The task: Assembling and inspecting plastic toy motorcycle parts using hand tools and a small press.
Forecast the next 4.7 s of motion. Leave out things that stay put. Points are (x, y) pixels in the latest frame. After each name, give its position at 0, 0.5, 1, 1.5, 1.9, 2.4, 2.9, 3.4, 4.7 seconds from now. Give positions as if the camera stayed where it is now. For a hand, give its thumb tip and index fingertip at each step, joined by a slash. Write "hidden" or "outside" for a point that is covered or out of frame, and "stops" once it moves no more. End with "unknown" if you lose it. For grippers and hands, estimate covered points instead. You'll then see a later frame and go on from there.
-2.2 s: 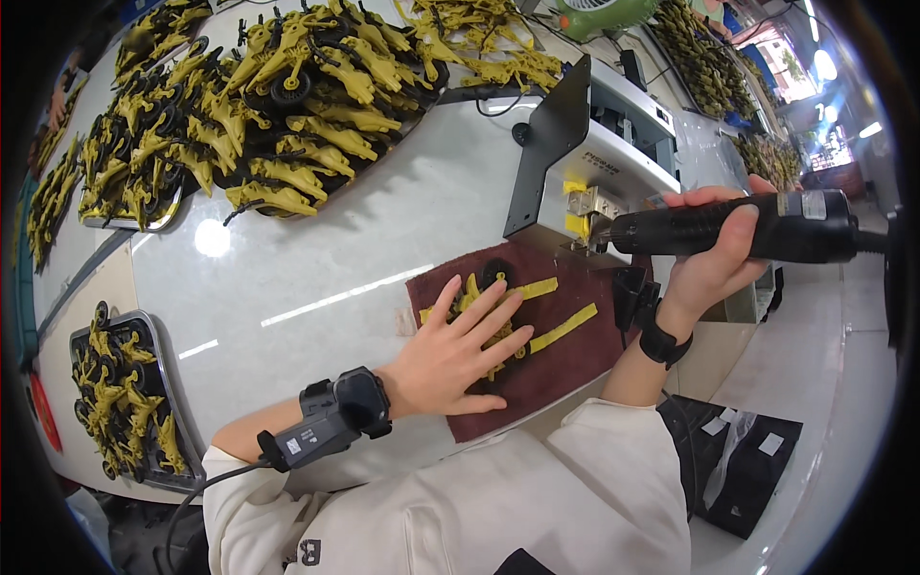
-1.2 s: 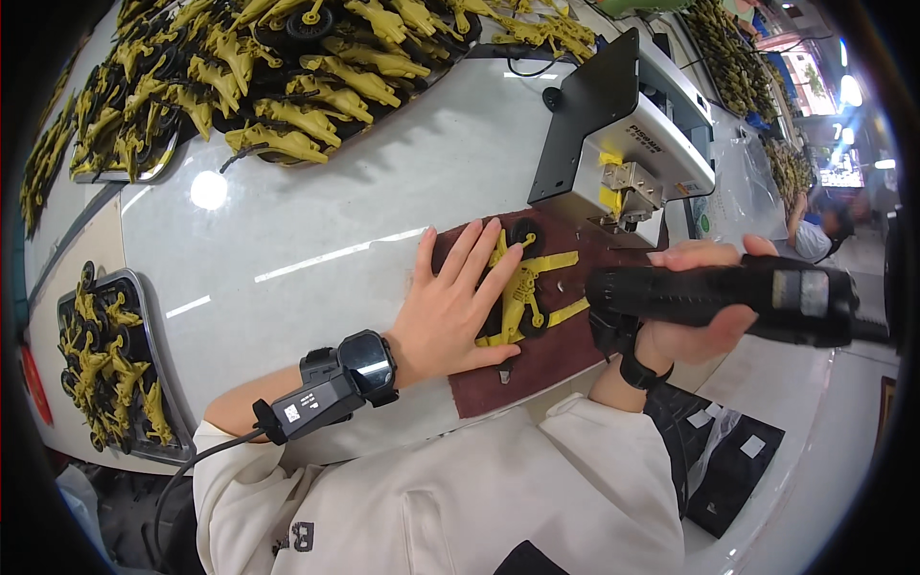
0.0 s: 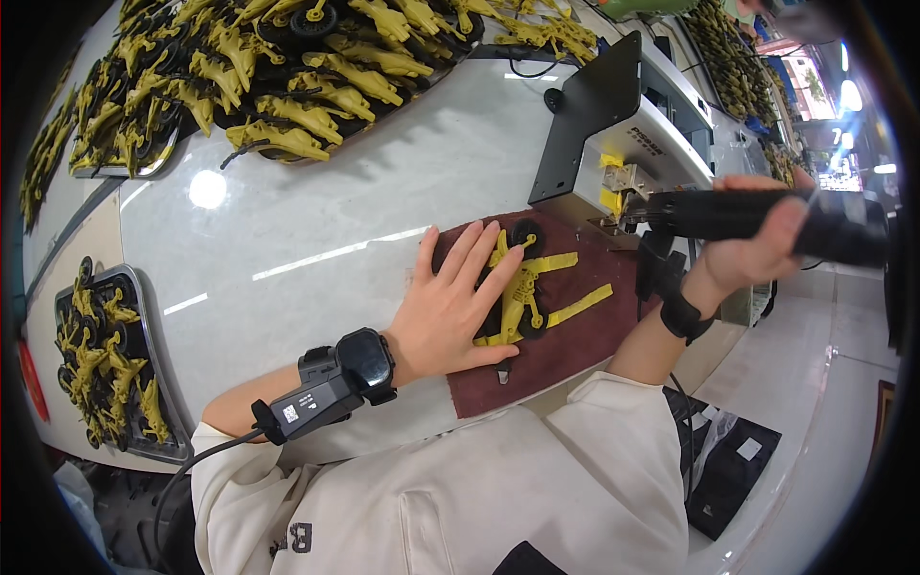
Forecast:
black electric screwdriver: (759, 220) (719, 283) (682, 217) (694, 236) (760, 263) (738, 270) (679, 209) (700, 233) (681, 297)
right hand: (800, 202)/(791, 164) (743, 286)/(745, 203) (699, 215)/(701, 151) (723, 245)/(711, 165) (824, 289)/(811, 208) (795, 282)/(775, 194) (683, 205)/(688, 145) (718, 253)/(709, 176) (687, 337)/(695, 233)

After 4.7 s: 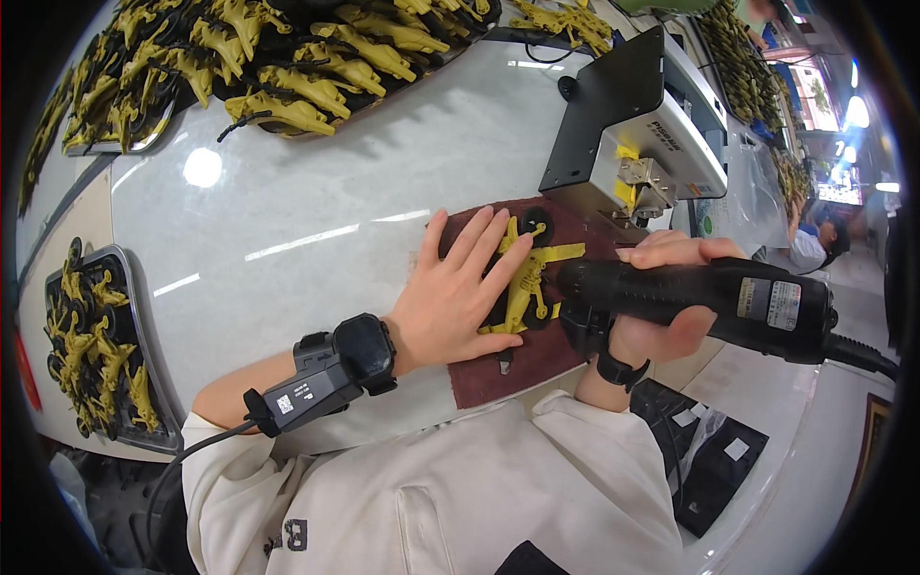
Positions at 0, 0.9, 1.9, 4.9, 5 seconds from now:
black electric screwdriver: (697, 298) (772, 239) (682, 261) (697, 231) (702, 234)
right hand: (704, 339)/(712, 234) (808, 232)/(801, 186) (679, 293)/(660, 191) (779, 299)/(705, 159) (786, 299)/(713, 158)

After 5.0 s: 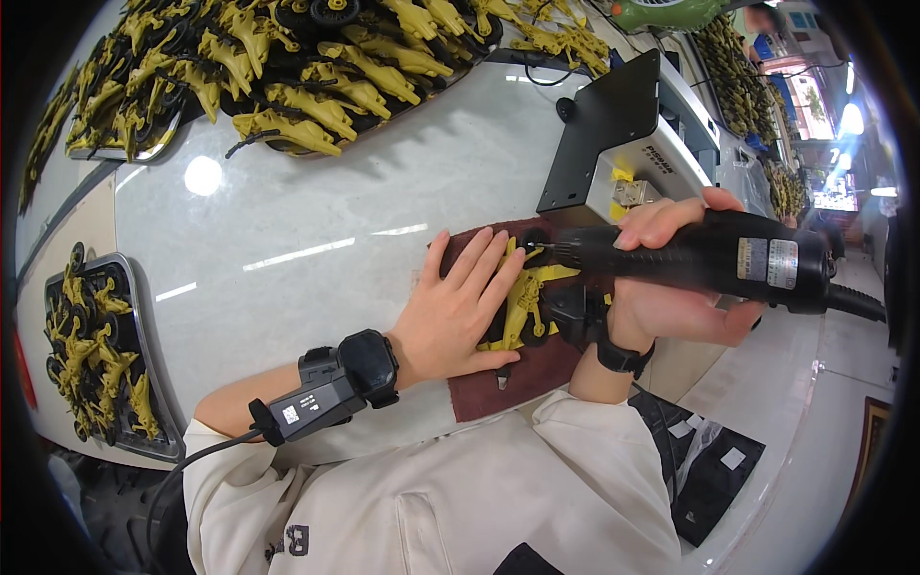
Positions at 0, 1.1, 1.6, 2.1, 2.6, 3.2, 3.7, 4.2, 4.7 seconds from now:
black electric screwdriver: (693, 256) (687, 252) (726, 299) (709, 353) (684, 372) (680, 340) (782, 297) (702, 387) (661, 389)
right hand: (772, 315)/(705, 184) (760, 314)/(690, 186) (791, 376)/(762, 226) (772, 438)/(747, 290) (725, 457)/(706, 313) (652, 359)/(686, 273) (813, 301)/(826, 245) (693, 441)/(721, 318) (613, 437)/(658, 309)

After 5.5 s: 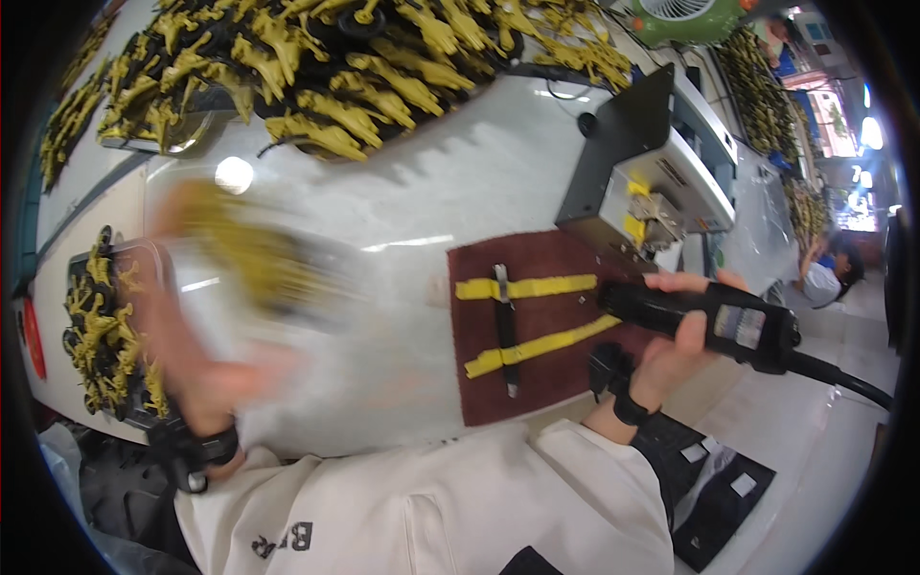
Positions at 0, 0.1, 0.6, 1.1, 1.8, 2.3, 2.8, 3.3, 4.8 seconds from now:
black electric screwdriver: (700, 318) (700, 318) (705, 308) (758, 371) (720, 367) (691, 318) (774, 343) (734, 354) (737, 348)
yellow and black toy motorcycle: (259, 259) (68, 292) hidden hidden hidden hidden hidden hidden hidden
yellow and black toy motorcycle: hidden hidden outside (409, 183) (535, 300) (537, 299) (537, 303) (537, 303) hidden
left hand: (264, 335)/(193, 235) (77, 302)/(61, 295) (350, 76)/outside (401, 229)/(405, 208) (526, 341)/(542, 268) (530, 356)/(539, 278) (530, 354)/(546, 272) (533, 355)/(545, 254) unknown
right hand: (698, 311)/(727, 265) (705, 309)/(729, 270) (680, 286)/(726, 262) (772, 390)/(809, 330) (721, 391)/(765, 297) (679, 321)/(712, 255) (822, 369)/(837, 298) (753, 386)/(790, 287) (750, 368)/(784, 278)

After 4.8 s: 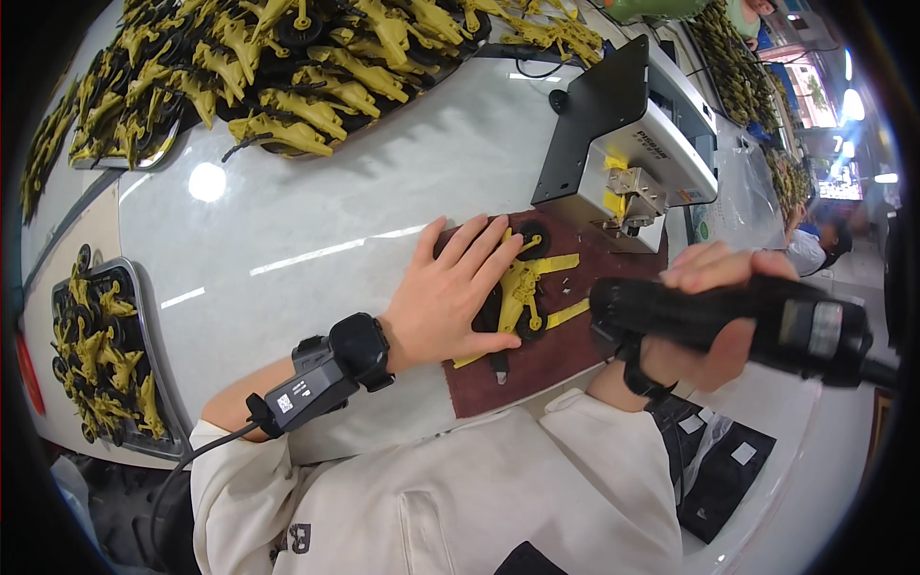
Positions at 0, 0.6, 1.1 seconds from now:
black electric screwdriver: (730, 319) (673, 366) (750, 328)
right hand: (747, 341)/(774, 243) (642, 394)/(691, 298) (799, 365)/(811, 274)

